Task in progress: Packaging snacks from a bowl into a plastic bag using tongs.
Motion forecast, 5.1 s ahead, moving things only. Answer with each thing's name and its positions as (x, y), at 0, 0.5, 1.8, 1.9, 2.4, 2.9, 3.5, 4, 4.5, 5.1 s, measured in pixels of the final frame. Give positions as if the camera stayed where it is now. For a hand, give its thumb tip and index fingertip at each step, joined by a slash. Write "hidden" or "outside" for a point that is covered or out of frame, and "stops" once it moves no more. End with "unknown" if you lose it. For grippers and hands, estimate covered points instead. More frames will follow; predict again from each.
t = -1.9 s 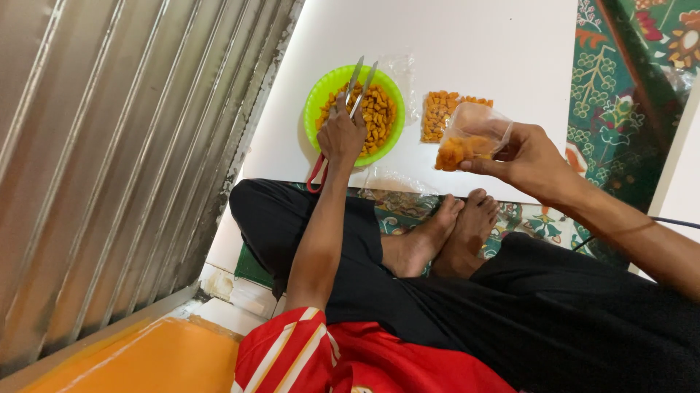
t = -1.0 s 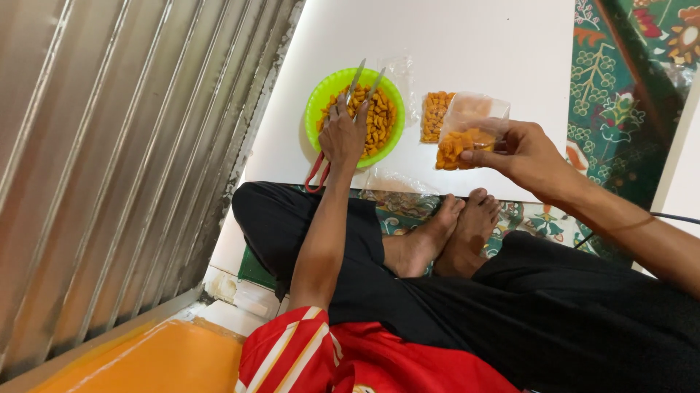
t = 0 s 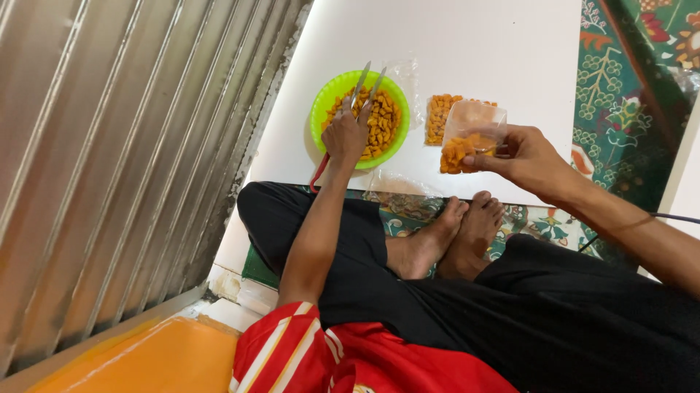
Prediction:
metal tongs with red handle: (343, 128) (321, 141) (300, 136) (301, 136) (314, 144) (316, 142) (313, 142) (306, 145) (313, 145) (300, 130)
clear plastic bag of orange snacks: (471, 138) (469, 139) (449, 163) (450, 159) (482, 78) (418, 131) (425, 141) (426, 141) (433, 130) (422, 140)
left hand: (368, 103)/(346, 98) (363, 122)/(338, 114) (338, 125)/(335, 121) (340, 122)/(337, 120) (350, 122)/(341, 129) (355, 135)/(348, 132) (348, 140)/(346, 135) (341, 141)/(337, 137) (346, 142)/(345, 139) (351, 121)/(352, 106)
right hand: (463, 166)/(460, 131) (460, 164)/(457, 135) (450, 170)/(443, 154) (450, 166)/(440, 145) (481, 85)/(478, 72) (418, 136)/(421, 119) (420, 148)/(423, 135) (419, 161)/(423, 135) (422, 152)/(430, 130) (412, 159)/(419, 136)

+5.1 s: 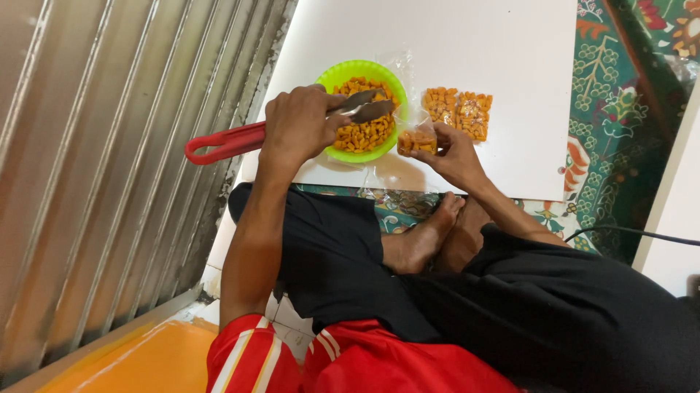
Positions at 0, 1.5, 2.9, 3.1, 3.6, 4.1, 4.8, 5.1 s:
metal tongs with red handle: (290, 129) (306, 135) (313, 136) (304, 136) (312, 128) (330, 134) (334, 132) (337, 124)
clear plastic bag of orange snacks: (417, 135) (430, 115) (429, 126) (426, 127) (421, 136) (424, 135) (427, 131) (432, 124)
left hand: (343, 118)/(344, 102) (352, 117)/(345, 104) (349, 130)/(349, 129) (336, 126)/(335, 127) (367, 118)/(376, 99) (384, 131)/(393, 111) (383, 124)/(391, 103) (380, 110)/(382, 91)
right hand: (406, 155)/(413, 131) (418, 137)/(429, 118) (418, 144)/(426, 126) (419, 141)/(425, 131) (415, 149)/(421, 126) (416, 149)/(420, 128) (420, 148)/(423, 125) (424, 148)/(428, 122)

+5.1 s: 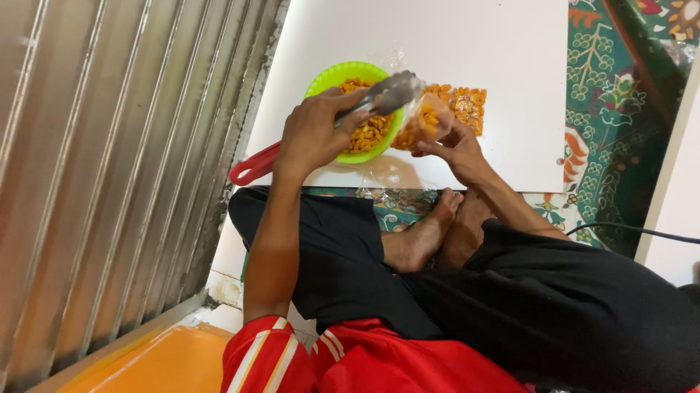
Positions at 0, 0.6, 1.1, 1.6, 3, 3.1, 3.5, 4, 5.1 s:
metal tongs with red handle: (326, 129) (341, 119) stops
clear plastic bag of orange snacks: (422, 123) (426, 124) (419, 139) (417, 141) (423, 158) (424, 150) (420, 160) (430, 136) (416, 143)
left hand: (367, 113)/(369, 94) (382, 101)/(342, 83) (414, 124)/(413, 115) (407, 124)/(406, 127) (418, 133)/(399, 148) (418, 136)/(414, 148) (410, 141)/(407, 151) (414, 138)/(405, 136) (404, 145)/(399, 143)
right hand: (416, 148)/(419, 121) (433, 135)/(428, 112) (424, 134)/(427, 139) (425, 131)/(427, 137) (436, 134)/(437, 134) (441, 127)/(439, 128) (433, 132)/(435, 133) (432, 126)/(431, 137) (422, 149)/(427, 136)

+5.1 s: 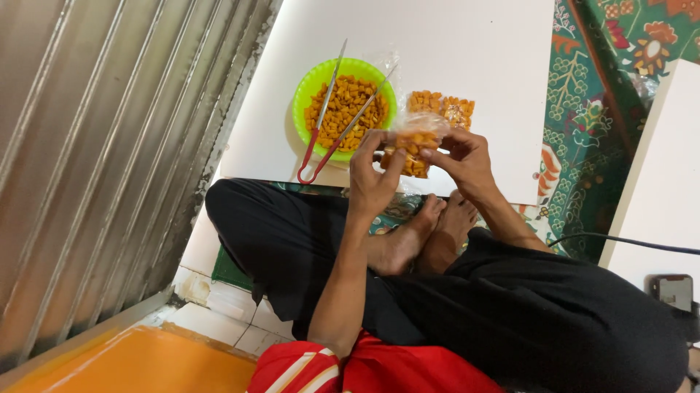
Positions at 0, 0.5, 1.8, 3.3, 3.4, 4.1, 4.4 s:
clear plastic bag of orange snacks: (413, 146) (416, 144) (411, 157) (422, 157) (419, 160) (422, 165) (416, 157)
left hand: (403, 147)/(398, 144) (408, 149)/(402, 135) (404, 147)/(401, 134) (415, 148)/(410, 147) (406, 146)/(402, 150) (412, 148)/(403, 154) (416, 153)/(408, 152)
right hand: (418, 153)/(424, 140) (423, 149)/(430, 136) (428, 142)/(427, 143) (427, 140)/(431, 143) (421, 145)/(425, 145) stops

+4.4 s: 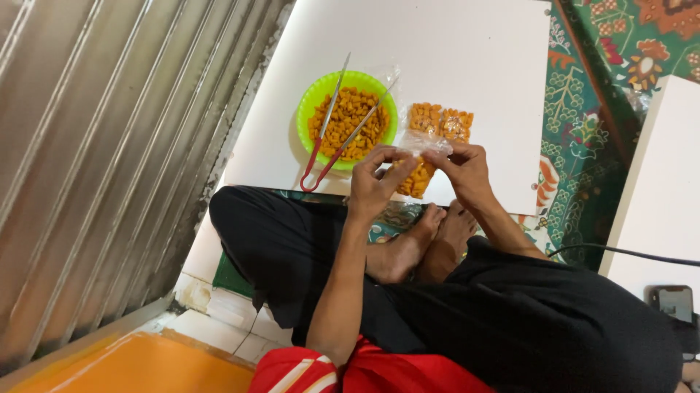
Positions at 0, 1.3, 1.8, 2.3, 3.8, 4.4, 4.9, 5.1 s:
left hand: (417, 162)/(409, 161) (409, 163)/(405, 167) (412, 162)/(415, 149) (410, 162)/(406, 144) (420, 165)/(411, 154) (421, 165)/(411, 153) (422, 170)/(407, 148) (423, 172)/(412, 162)
right hand: (423, 154)/(426, 155) (421, 160)/(424, 154) (433, 144)/(436, 145) (435, 148)/(435, 147) (433, 147)/(436, 170) (437, 145)/(433, 163) (434, 154)/(432, 167) (435, 155)/(435, 169)

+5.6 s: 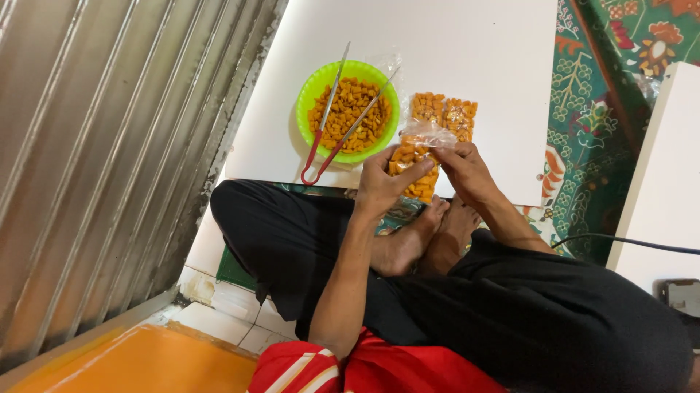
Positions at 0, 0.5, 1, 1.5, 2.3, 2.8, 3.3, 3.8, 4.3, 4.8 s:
clear plastic bag of orange snacks: (419, 162) (416, 164) (415, 167) (414, 168) (417, 166) (423, 167) (434, 159) (431, 159) (428, 156) (426, 154)
left hand: (432, 166)/(418, 155) (433, 175)/(419, 157) (439, 175)/(422, 171) (425, 175)/(414, 175) (405, 147)/(397, 152) (412, 158)/(409, 157) (420, 156)/(417, 153) (430, 157)/(412, 151) (429, 166)/(414, 150) (416, 171)/(413, 146)
right hand: (436, 148)/(432, 160) (429, 154)/(426, 165) (428, 158)/(429, 175) (421, 157)/(419, 170) (419, 151)/(416, 164) (416, 154)/(420, 167) (431, 147)/(432, 156) (431, 156)/(432, 159) (421, 148)/(428, 155) (403, 176)/(405, 146)

